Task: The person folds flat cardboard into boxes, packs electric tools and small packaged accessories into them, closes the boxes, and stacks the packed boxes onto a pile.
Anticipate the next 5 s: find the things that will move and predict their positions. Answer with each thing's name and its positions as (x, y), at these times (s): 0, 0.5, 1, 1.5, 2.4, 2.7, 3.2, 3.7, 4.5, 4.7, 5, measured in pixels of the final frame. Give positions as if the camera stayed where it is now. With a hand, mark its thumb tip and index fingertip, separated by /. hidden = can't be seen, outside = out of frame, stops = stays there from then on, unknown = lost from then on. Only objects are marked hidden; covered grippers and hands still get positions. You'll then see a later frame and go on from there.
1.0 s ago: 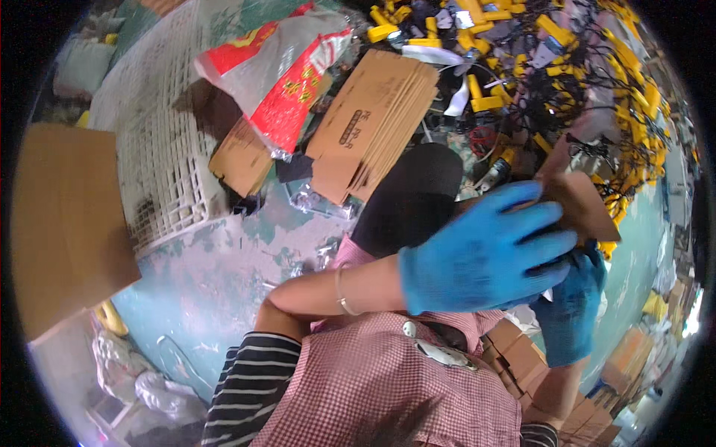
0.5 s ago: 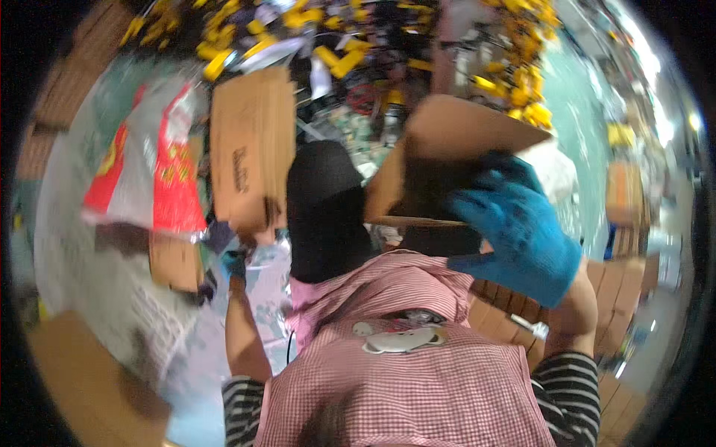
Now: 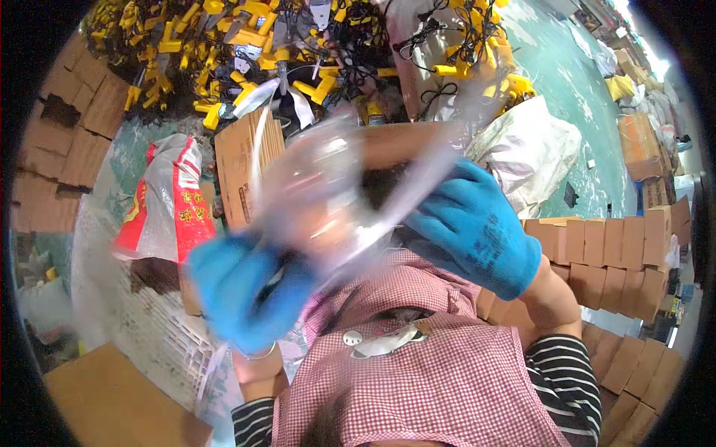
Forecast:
brown cardboard box: (386, 173) (434, 167) (395, 172) (395, 182) (348, 180) (346, 166) (378, 197) (412, 209) (418, 195) (394, 193) (400, 195)
clear plastic accessory bag: (319, 201) (401, 178) (380, 184) (385, 185) hidden hidden hidden hidden hidden hidden hidden
thin white strip: (420, 179) (389, 126) (388, 98) hidden hidden hidden hidden hidden hidden hidden hidden
left hand: (288, 259)/(283, 247) (326, 180)/(306, 140) (303, 164)/(286, 127) (321, 192)/(302, 147) (329, 216)/(325, 183) (324, 206)/(318, 184) (336, 228)/(338, 212) (386, 169)/(387, 156) (372, 196)/(387, 163) (348, 224)/(368, 169) (361, 223)/(369, 177)
right hand: (421, 246)/(415, 219) (458, 160)/(478, 91) (405, 174)/(408, 115) (424, 183)/(413, 145) (397, 209)/(375, 166) (382, 197)/(363, 151) (395, 235)/(394, 227) (384, 233)/(388, 225) (415, 217)/(401, 209) (437, 228)/(431, 212) (453, 214)/(451, 194)

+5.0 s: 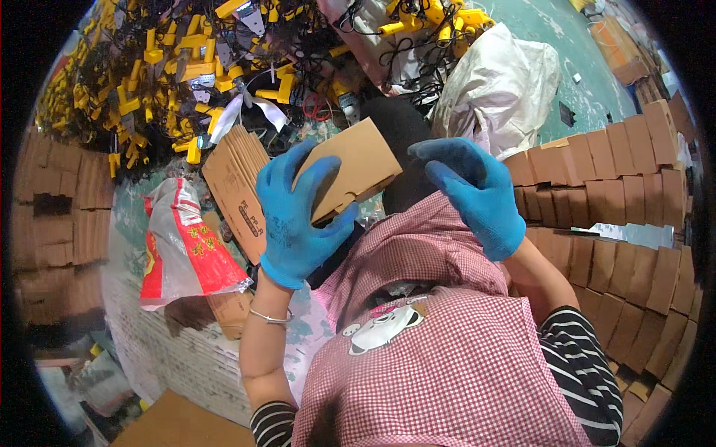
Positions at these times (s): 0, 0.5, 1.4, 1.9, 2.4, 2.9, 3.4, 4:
brown cardboard box: (349, 168) (535, 81) (675, 163) (658, 110) (668, 129) stops
printed foldable cardboard box: (235, 196) (235, 196) (235, 196) (237, 207) (260, 29) (291, 207) (332, 199) (373, 228)
left hand: (345, 206)/(332, 159) (284, 176)/(228, 136) (253, 185)/(236, 179) (283, 219)/(259, 209) (233, 181)/(179, 152) (269, 239)/(236, 206) (343, 229)/(269, 192) (391, 279)/(360, 222)
right hand: (430, 167)/(422, 148) (484, 85)/(491, 23) (685, 192)/(688, 200) (639, 118)/(646, 105) (385, 24)/outside (358, 232)/(311, 159) (380, 198)/(352, 131) (411, 211)/(380, 183)

